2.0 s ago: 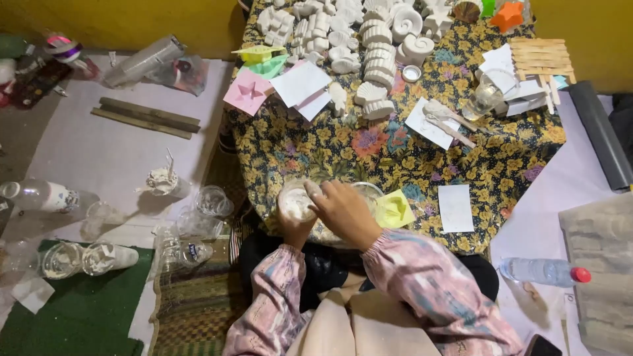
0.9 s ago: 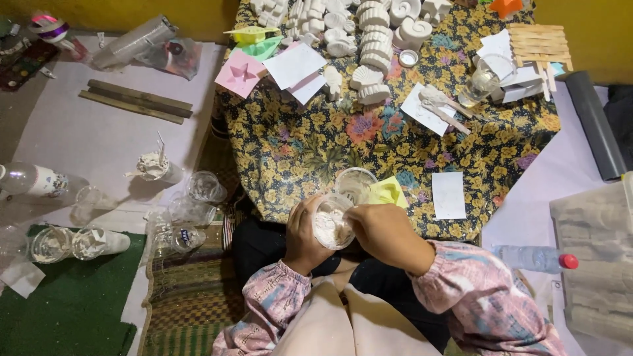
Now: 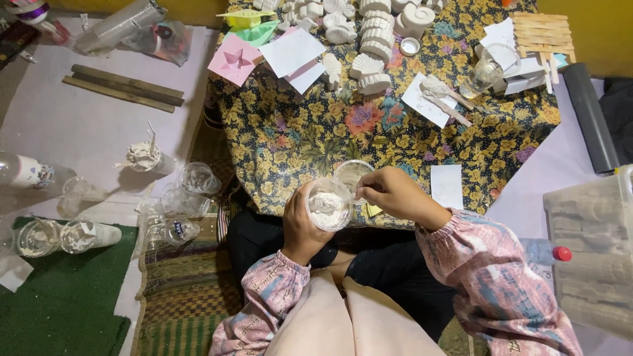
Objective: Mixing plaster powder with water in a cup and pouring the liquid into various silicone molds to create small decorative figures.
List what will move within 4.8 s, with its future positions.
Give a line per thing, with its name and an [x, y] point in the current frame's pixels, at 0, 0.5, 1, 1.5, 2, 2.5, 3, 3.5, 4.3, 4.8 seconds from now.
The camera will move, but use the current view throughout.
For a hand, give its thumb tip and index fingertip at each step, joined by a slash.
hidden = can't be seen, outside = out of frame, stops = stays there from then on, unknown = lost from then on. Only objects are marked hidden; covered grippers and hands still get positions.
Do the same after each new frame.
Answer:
clear plastic cup of plaster powder: [327, 206] [317, 200] [291, 200] [306, 208] [324, 206] [322, 198] [317, 195] [297, 194] [302, 195] [281, 179]
clear plastic spoon: [335, 202] [343, 187] [367, 178] [365, 185] [334, 210] [330, 198] [338, 188] [369, 176] [313, 198] hidden
left hand: [341, 218]/[315, 182] [333, 212]/[304, 176] [310, 213]/[275, 180] [326, 221]/[292, 184] [340, 216]/[313, 183] [336, 213]/[307, 177] [336, 210]/[303, 174] [318, 207]/[281, 174] [330, 204]/[292, 174] [304, 181]/[269, 163]
right hand: [362, 189]/[361, 201] [373, 177]/[368, 184] [395, 170]/[394, 176] [399, 196]/[397, 194] [356, 216]/[361, 220] [358, 193]/[355, 202] [369, 183]/[366, 193] [401, 170]/[398, 179] [336, 199]/[337, 203] [487, 150]/[498, 126]

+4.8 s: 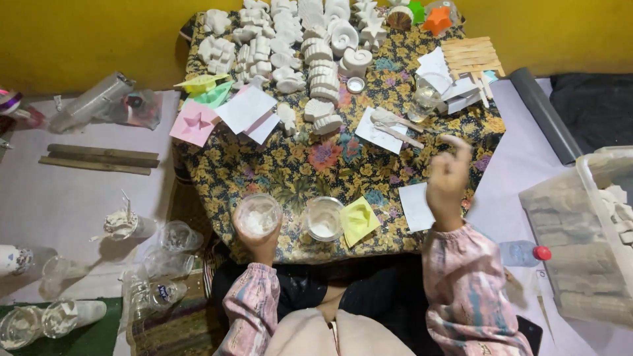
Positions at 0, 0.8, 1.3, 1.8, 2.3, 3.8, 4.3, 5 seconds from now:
clear plastic water bottle: [517, 253] [510, 245] [533, 248] [431, 288] [320, 279] [284, 244] [283, 244] [290, 240]
red bottle cap: [542, 253] [537, 243] [559, 250] hidden hidden [417, 253] [414, 250] [389, 240]
left hand: [283, 213]/[246, 202] [227, 275]/[218, 270] [426, 291]/[398, 246] [443, 319]/[445, 278] [341, 299]/[325, 262] [297, 263]/[266, 239] [299, 261]/[267, 238] [304, 262]/[283, 236]
right hand: [438, 158]/[442, 135] [532, 233]/[543, 240] [548, 235]/[565, 248] [449, 265]/[476, 288] [399, 236]/[390, 246] [425, 248]/[418, 245] [417, 250]/[416, 242] [394, 244]/[384, 231]

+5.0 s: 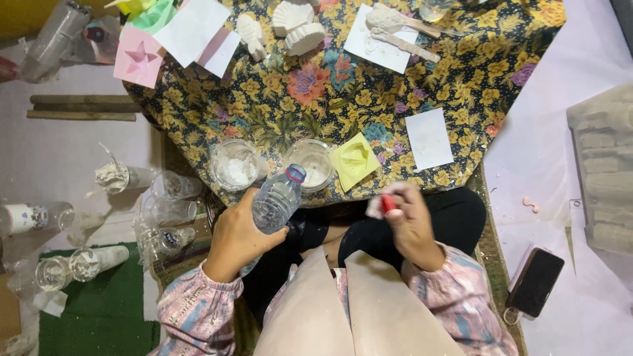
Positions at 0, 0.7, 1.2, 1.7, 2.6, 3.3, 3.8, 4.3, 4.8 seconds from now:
clear plastic mixing cup: [311, 164] [311, 164] [311, 164] [311, 164] [311, 164] [311, 164] [318, 173] [329, 179] [341, 175]
clear plastic water bottle: [275, 203] [455, 238] [588, 148] [568, 155] [590, 164] stops
red bottle cap: [388, 205] [500, 249] outside [619, 147] [632, 159] stops
wooden stirring stick: [418, 26] [418, 26] [418, 26] [418, 26] [418, 26] [411, 23] [440, 26] [330, 183] [322, 181]
left hand: [288, 230]/[267, 198] [495, 257]/[491, 215] [569, 195]/[572, 142] [554, 195]/[555, 157] [370, 220]/[367, 207] [333, 202]/[291, 187] [346, 170]/[310, 158] [346, 179]/[320, 159] [351, 178]/[331, 157]
right hand: [393, 210]/[385, 190] [487, 247]/[495, 230] outside [605, 139]/[632, 132] [465, 26]/[466, 26] [442, 37]/[441, 28] [464, 51]/[468, 51] [342, 188]/[341, 188] [331, 180]/[338, 183]

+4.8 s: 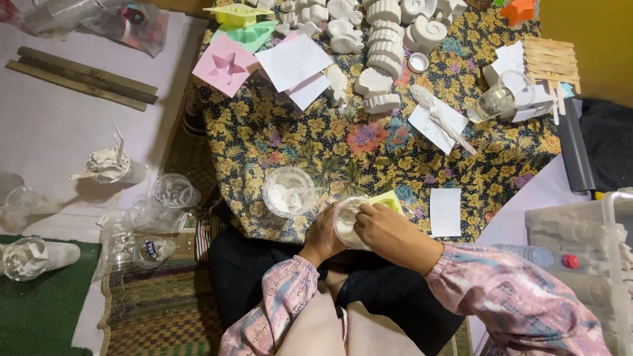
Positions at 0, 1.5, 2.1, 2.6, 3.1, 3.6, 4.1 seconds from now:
clear plastic mixing cup: [352, 222] [354, 215] [350, 204] stops
left hand: [355, 226]/[342, 202] [366, 225]/[352, 197] [361, 210]/[347, 191] [365, 212]/[349, 191] stops
right hand: [364, 225]/[367, 229] [363, 209]/[362, 214] [353, 203]/[349, 204] [369, 206]/[366, 207] [357, 202]/[354, 202] [364, 204]/[363, 208] [351, 207]/[351, 210]

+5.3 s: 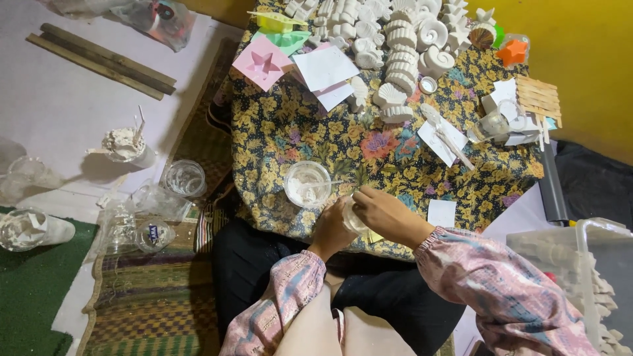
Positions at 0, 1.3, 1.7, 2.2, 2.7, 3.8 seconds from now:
clear plastic mixing cup: [358, 213] [360, 212] [358, 211] [358, 212] [358, 215] [358, 237]
left hand: [367, 224]/[356, 199] [369, 223]/[356, 198] [367, 222]/[355, 198] [369, 223]/[357, 199] [368, 226]/[357, 203] [363, 234]/[359, 215]
right hand: [365, 209]/[361, 209] [358, 218]/[357, 221] [370, 205]/[363, 206] [368, 207]/[362, 208] [362, 210]/[362, 208] [358, 225]/[362, 229]

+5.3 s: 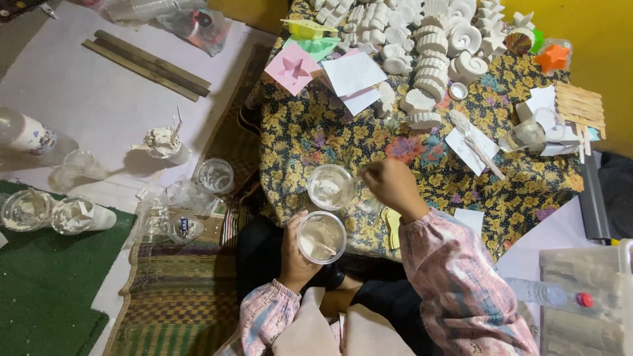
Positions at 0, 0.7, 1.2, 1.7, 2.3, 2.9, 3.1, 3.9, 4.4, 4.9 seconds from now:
clear plastic mixing cup: [321, 237] [321, 233] [325, 249] [357, 255] [370, 244] [373, 236] [373, 236] [372, 236] [375, 235] [375, 231]
clear plastic spoon: [344, 182] [331, 235] [340, 186] stops
wooden stirring stick: [322, 245] [325, 248] [330, 259] [364, 259] [383, 248] hidden hidden hidden hidden hidden
left hand: [336, 249]/[308, 219] [343, 242]/[311, 214] [338, 240]/[318, 224] [371, 259]/[354, 230] [384, 247]/[371, 220] [383, 241]/[376, 216] [381, 235]/[376, 218] [373, 232]/[367, 216] [378, 236]/[371, 213] [380, 239]/[369, 214]
right hand: [366, 174]/[366, 183] [352, 236]/[349, 235] [339, 184]/[346, 155] [378, 273]/[387, 271] [399, 253]/[397, 250] [390, 240]/[393, 243] [392, 237]/[394, 241] [389, 235]/[388, 237] [395, 233]/[391, 236] [393, 225]/[390, 227]

